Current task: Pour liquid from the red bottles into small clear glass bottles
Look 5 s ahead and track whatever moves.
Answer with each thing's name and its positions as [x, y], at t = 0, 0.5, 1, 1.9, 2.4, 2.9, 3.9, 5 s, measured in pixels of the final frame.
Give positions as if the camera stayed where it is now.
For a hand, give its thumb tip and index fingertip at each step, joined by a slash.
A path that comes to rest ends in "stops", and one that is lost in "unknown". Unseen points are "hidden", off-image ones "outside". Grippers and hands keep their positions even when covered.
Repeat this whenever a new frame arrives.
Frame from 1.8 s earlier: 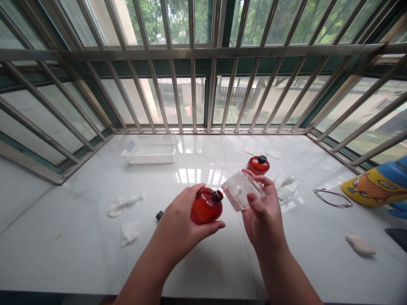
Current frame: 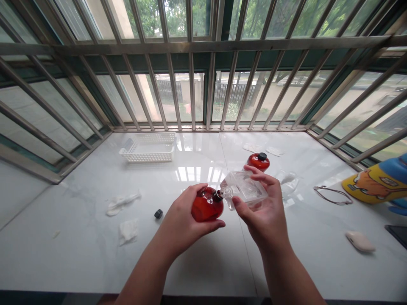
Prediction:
right hand: [233, 196]/[252, 181] [232, 196]/[251, 181] [231, 197]/[252, 181] [230, 199]/[249, 181] [227, 199]/[244, 181] [225, 199]/[241, 181] [225, 199]/[239, 180] [226, 199]/[237, 181]

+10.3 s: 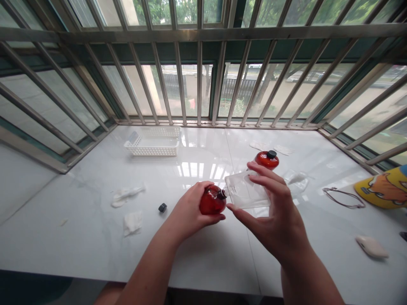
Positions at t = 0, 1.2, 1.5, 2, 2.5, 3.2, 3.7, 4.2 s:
square clear glass bottle: [246, 191] [244, 193] [244, 192] [242, 189] [243, 186] [243, 184] stops
right hand: [235, 203]/[250, 180] [234, 205]/[248, 180] [235, 205]/[248, 179] [231, 204]/[250, 176] [230, 204]/[252, 169] [231, 199]/[252, 169] [235, 198]/[250, 165] [235, 196]/[250, 165]

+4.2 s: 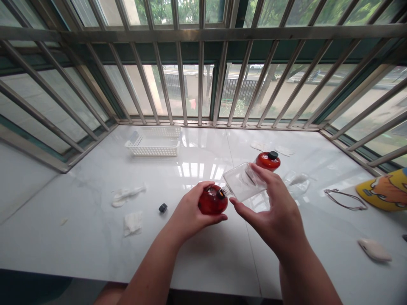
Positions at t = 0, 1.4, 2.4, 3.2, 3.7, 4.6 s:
red bottle: [213, 200] [205, 195] stops
square clear glass bottle: [244, 182] [228, 194] hidden hidden hidden hidden
small black cap: [163, 208] [173, 193] [207, 186] stops
left hand: [228, 219]/[216, 186] [177, 195]/[175, 190] [204, 184]/[208, 182] [212, 206]/[203, 173] [213, 205]/[204, 174] [212, 209]/[203, 175]
right hand: [236, 197]/[251, 166] [237, 185]/[235, 185] [211, 193]/[206, 182] [217, 188]/[214, 189] [221, 187]/[213, 177] [226, 185]/[223, 186]

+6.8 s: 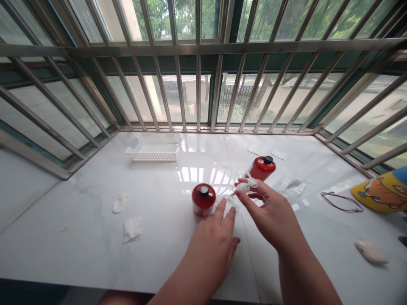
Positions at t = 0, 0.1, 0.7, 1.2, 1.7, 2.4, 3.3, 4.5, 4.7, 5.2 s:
red bottle: [203, 199] [203, 199] [203, 199] [203, 199] [203, 199] [203, 199] [203, 199] [203, 199] [204, 198] [249, 208]
square clear glass bottle: [228, 203] [229, 204] [229, 204] [230, 205] [233, 207] [234, 207] [236, 208] [255, 209] [280, 212] [297, 213]
small black cap: [203, 191] [203, 191] [203, 191] [203, 191] [203, 191] [203, 191] [203, 191] [203, 191] [203, 191] [254, 200]
white spray pump: [245, 186] [247, 186] [232, 197] [232, 197] [237, 200] [237, 201] [238, 202] [257, 202] [283, 206] [290, 208]
left hand: [232, 241]/[235, 211] [230, 241]/[233, 210] [226, 238]/[231, 213] [224, 237]/[233, 211] [225, 236]/[233, 213] [225, 237]/[235, 214] [225, 236]/[234, 213] [218, 220]/[223, 206] [203, 204]/[186, 178] [240, 229]/[232, 196]
right hand: [238, 191]/[238, 182] [240, 192]/[240, 183] [231, 206]/[232, 191] [243, 206]/[242, 182] [240, 207]/[237, 186] [236, 209]/[241, 187] [241, 213]/[244, 183] [254, 206]/[254, 191] [282, 211]/[281, 198] [284, 191]/[290, 183]

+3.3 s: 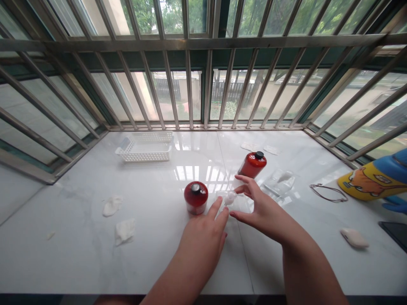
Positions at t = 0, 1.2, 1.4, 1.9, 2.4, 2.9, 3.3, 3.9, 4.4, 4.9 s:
red bottle: [196, 197] [196, 197] [197, 197] [241, 204] [245, 206] [245, 206] [245, 206] [242, 206] [243, 171] [243, 171]
red bottle: [252, 165] [252, 165] [252, 165] [252, 165] [250, 166] [197, 189] [191, 190] [177, 185] stops
square clear glass bottle: [228, 204] [246, 205] [270, 206] [284, 206] [275, 221] [275, 221] [275, 221] [275, 221] [273, 213] [285, 196]
square clear glass bottle: [279, 184] [279, 184] [279, 184] hidden hidden hidden [272, 179] [205, 183] stops
small black cap: [195, 189] [195, 189] [195, 189] [246, 195] [255, 196] stops
white spray pump: [230, 198] [249, 198] [274, 200] [281, 202] [288, 204] stops
left hand: [218, 233]/[227, 209] [209, 218]/[214, 203] [195, 202]/[178, 177] [233, 225]/[225, 192] [212, 209]/[207, 186] [206, 202]/[188, 172] [199, 195]/[188, 175] [186, 188]/[174, 173] [185, 188]/[174, 173] [187, 188]/[178, 171]
right hand: [233, 209]/[236, 179] [246, 202]/[246, 187] [273, 205]/[272, 192] [274, 185]/[280, 177] [249, 160]/[258, 151] [230, 167]/[229, 155] [260, 181]/[262, 168] [246, 212]/[236, 197] [274, 206]/[275, 180] [239, 187]/[239, 177]

